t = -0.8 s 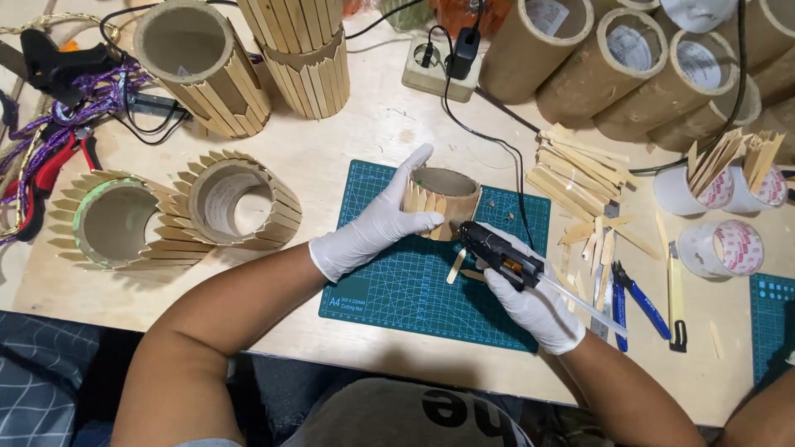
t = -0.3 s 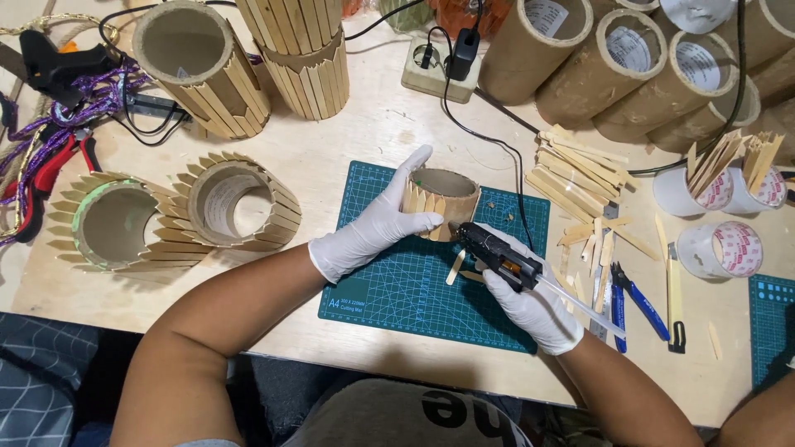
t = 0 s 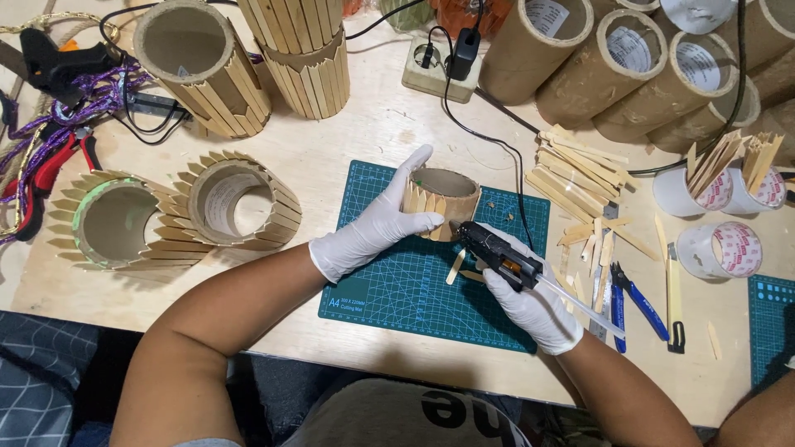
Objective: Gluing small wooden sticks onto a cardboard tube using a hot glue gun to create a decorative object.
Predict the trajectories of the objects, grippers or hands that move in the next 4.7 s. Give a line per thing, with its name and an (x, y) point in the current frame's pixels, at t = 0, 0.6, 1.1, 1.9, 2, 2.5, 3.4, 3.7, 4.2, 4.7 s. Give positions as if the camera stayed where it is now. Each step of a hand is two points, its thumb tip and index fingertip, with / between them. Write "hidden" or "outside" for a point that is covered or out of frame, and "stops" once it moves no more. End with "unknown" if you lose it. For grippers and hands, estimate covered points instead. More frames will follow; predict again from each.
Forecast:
black hot glue gun with clear glue stick: (501, 256) (499, 256) (499, 256) (498, 256) (498, 257) (497, 257) (588, 29) (593, 38) stops
small pointed wooden stick: hidden hidden hidden hidden hidden hidden (492, 255) (492, 255) (493, 254) (483, 230)
left hand: (447, 227)/(429, 150) (448, 227)/(431, 150) (447, 227)/(430, 150) (447, 227)/(431, 150) (447, 226)/(429, 150) (444, 222)/(411, 138) (425, 208)/(430, 155) (438, 207)/(431, 152) stops
right hand: (473, 260)/(476, 218) (473, 259)/(477, 219) (474, 260)/(477, 221) (473, 261)/(478, 221) (472, 261)/(479, 222) (475, 272)/(482, 246) (592, 18)/(614, 1) (503, 249)/(490, 227) (504, 274)/(481, 235) (475, 260)/(477, 192)

